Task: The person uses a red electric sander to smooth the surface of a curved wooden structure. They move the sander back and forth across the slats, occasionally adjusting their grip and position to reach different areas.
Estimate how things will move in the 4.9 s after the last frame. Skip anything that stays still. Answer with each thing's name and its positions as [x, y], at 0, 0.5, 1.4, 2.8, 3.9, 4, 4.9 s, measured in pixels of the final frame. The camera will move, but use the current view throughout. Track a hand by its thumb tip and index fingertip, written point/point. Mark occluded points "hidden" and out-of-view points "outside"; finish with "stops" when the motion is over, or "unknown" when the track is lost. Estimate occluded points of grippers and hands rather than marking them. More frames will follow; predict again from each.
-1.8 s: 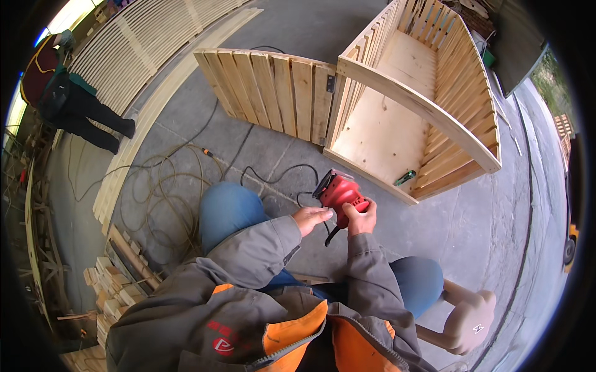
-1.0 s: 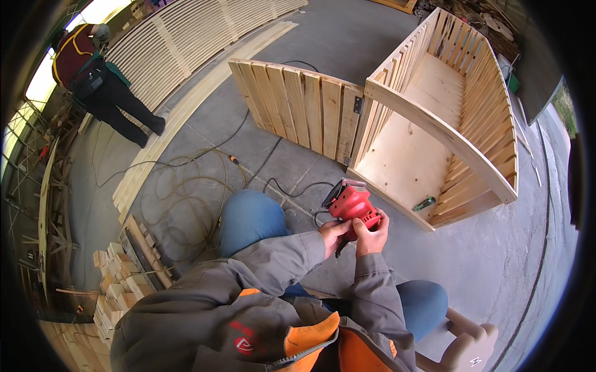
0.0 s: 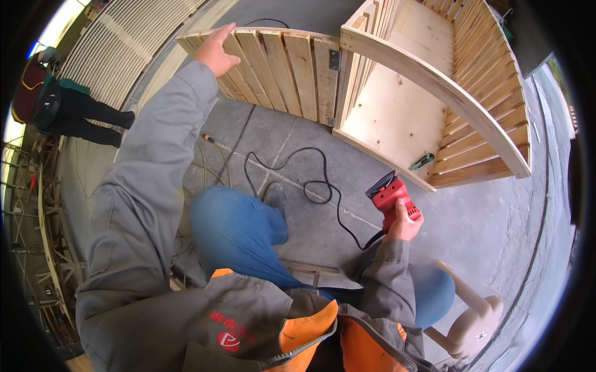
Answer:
red electric sander: [391, 196] [392, 200] [385, 180] [389, 196] [326, 132] [323, 132] [335, 106]
hinged slatted wooden door: [270, 73] [268, 78] [251, 141] [292, 228] [304, 174] [305, 176] [353, 165]
left hand: [238, 58]/[234, 24] [240, 49]/[251, 35] [165, 164]/[160, 150] [239, 267]/[243, 227] [281, 164]/[258, 120] [293, 166]/[280, 125] [384, 154]/[386, 122]
right hand: [401, 199]/[412, 204] [400, 202]/[413, 206] [399, 186]/[414, 184] [399, 200]/[413, 198] [334, 133]/[349, 122] [331, 132]/[347, 120] [349, 111]/[363, 99]

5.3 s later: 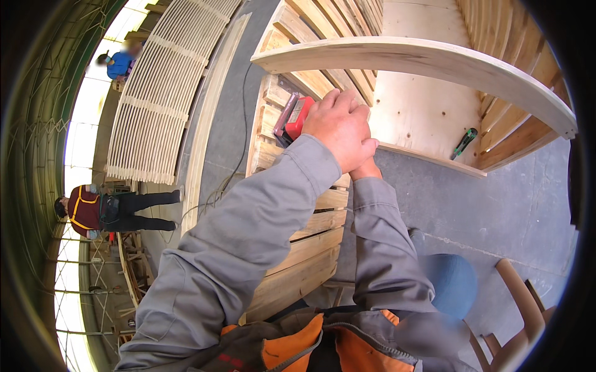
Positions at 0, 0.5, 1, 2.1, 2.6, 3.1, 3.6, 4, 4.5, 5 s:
red electric sander: [298, 118] [290, 113] [283, 109] [285, 109] [291, 111] [311, 121] [308, 118] [310, 109] [313, 110] [342, 139]
left hand: [372, 143]/[365, 108] [367, 136]/[360, 100] [360, 132]/[352, 91] [357, 124]/[354, 87] [357, 126]/[354, 91] [365, 144]/[367, 113] [368, 147]/[367, 106] [369, 140]/[365, 96] [372, 146]/[367, 101] [340, 206]/[348, 156]
right hand: [320, 117]/[331, 97] [318, 113]/[323, 98] [315, 108]/[321, 95] [314, 104]/[321, 94] [316, 107]/[322, 95] [333, 119]/[340, 114] [330, 114]/[337, 106] [330, 105]/[338, 97] [332, 109]/[339, 97] [350, 133]/[359, 129]

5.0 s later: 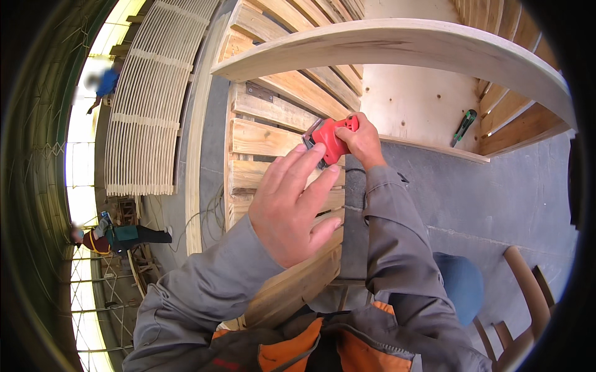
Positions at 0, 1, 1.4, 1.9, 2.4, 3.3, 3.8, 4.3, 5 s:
red electric sander: [331, 138] [323, 135] [309, 130] [319, 138] [309, 128] [334, 136] [303, 123] [338, 137] [319, 146]
hinged slatted wooden door: [253, 177] [287, 194] [287, 194] [287, 194] [287, 194] [287, 193] [287, 194] [285, 192] [280, 216]
left hand: [328, 220]/[330, 167] [250, 268]/[232, 237] [249, 266]/[230, 235] [248, 265]/[230, 235] [246, 264]/[229, 234] [246, 233]/[219, 190] [242, 234]/[218, 190] [242, 235]/[217, 191] [242, 224]/[219, 182]
right hand: [338, 130]/[348, 124] [332, 128]/[344, 117] [319, 126]/[331, 106] [330, 130]/[343, 122] [318, 121]/[337, 118] [343, 126]/[358, 125] [314, 117]/[331, 111] [347, 128]/[362, 128] [328, 138]/[342, 132]

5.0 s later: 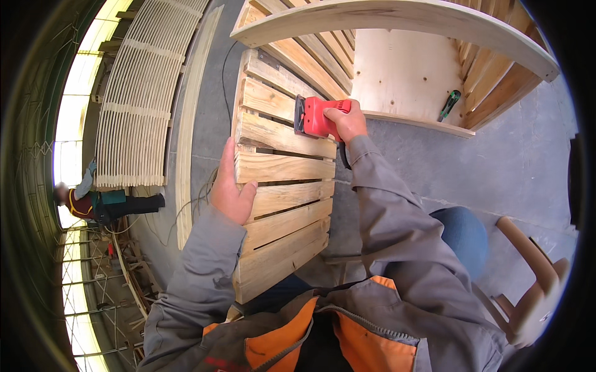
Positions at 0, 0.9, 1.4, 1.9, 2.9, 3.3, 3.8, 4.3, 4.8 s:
red electric sander: [318, 116] [301, 115] [291, 118] [291, 114] [311, 113] [324, 116] [321, 122] [319, 126] [328, 115]
hinged slatted wooden door: [286, 172] [264, 161] [261, 148] [258, 143] [264, 139] stops
left hand: [249, 181]/[229, 138] [232, 172]/[221, 158] [223, 156]/[208, 149] [221, 154]/[205, 150] stops
right hand: [326, 108]/[338, 105] [305, 131]/[326, 104] [293, 138]/[314, 109] [291, 133]/[314, 111] [310, 122]/[332, 114] [327, 124]/[342, 119] [325, 130]/[339, 123] [323, 135]/[337, 129] [330, 124]/[344, 119]

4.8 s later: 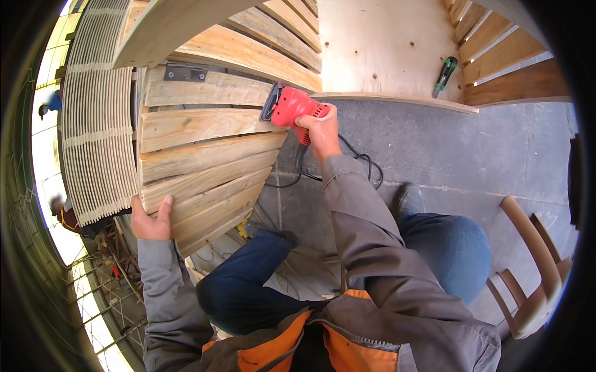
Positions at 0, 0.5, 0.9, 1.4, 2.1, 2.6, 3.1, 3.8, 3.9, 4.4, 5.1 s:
red electric sander: [292, 108] [292, 122] [296, 126] [303, 125] [302, 128] [291, 126] [239, 133] [298, 119] [300, 119] [251, 122] [236, 129]
right hand: [297, 121]/[314, 108] [297, 133]/[312, 121] [302, 136]/[316, 124] [308, 134]/[321, 122] [309, 138]/[320, 125] [293, 140]/[311, 124] [243, 153]/[272, 125] [299, 131]/[316, 120] [299, 131]/[316, 121] [251, 142]/[284, 115] [238, 146]/[272, 124]

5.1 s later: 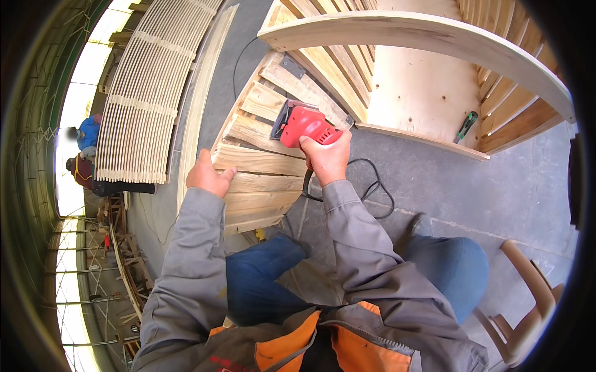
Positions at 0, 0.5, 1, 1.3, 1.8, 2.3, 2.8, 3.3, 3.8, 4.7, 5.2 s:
red electric sander: [304, 126] [262, 124] [322, 138] [337, 143] [303, 135] [298, 133] [337, 144] [329, 155] [336, 149] [297, 147] [271, 152]
hinged slatted wooden door: [267, 153] [251, 171] [269, 152] [273, 152] [265, 152] [258, 156] [271, 150] [268, 150] [271, 153] [258, 163] [249, 181]
left hand: [231, 171]/[211, 158] [230, 170]/[209, 160] [224, 171]/[208, 158] [225, 173]/[209, 159] [225, 171]/[208, 158] [224, 173]/[206, 160] [223, 172]/[209, 158] [222, 169]/[209, 156] [222, 173]/[208, 160] [230, 182]/[213, 172] [209, 229]/[196, 217]
right hand: [303, 138]/[331, 131] [258, 146]/[297, 123] [323, 144]/[342, 143] [340, 149]/[348, 145] [301, 147]/[328, 140] [294, 145]/[325, 135] [340, 147]/[350, 147] [335, 157]/[333, 155] [347, 147]/[345, 149] [299, 158]/[326, 149] [269, 172]/[305, 145]

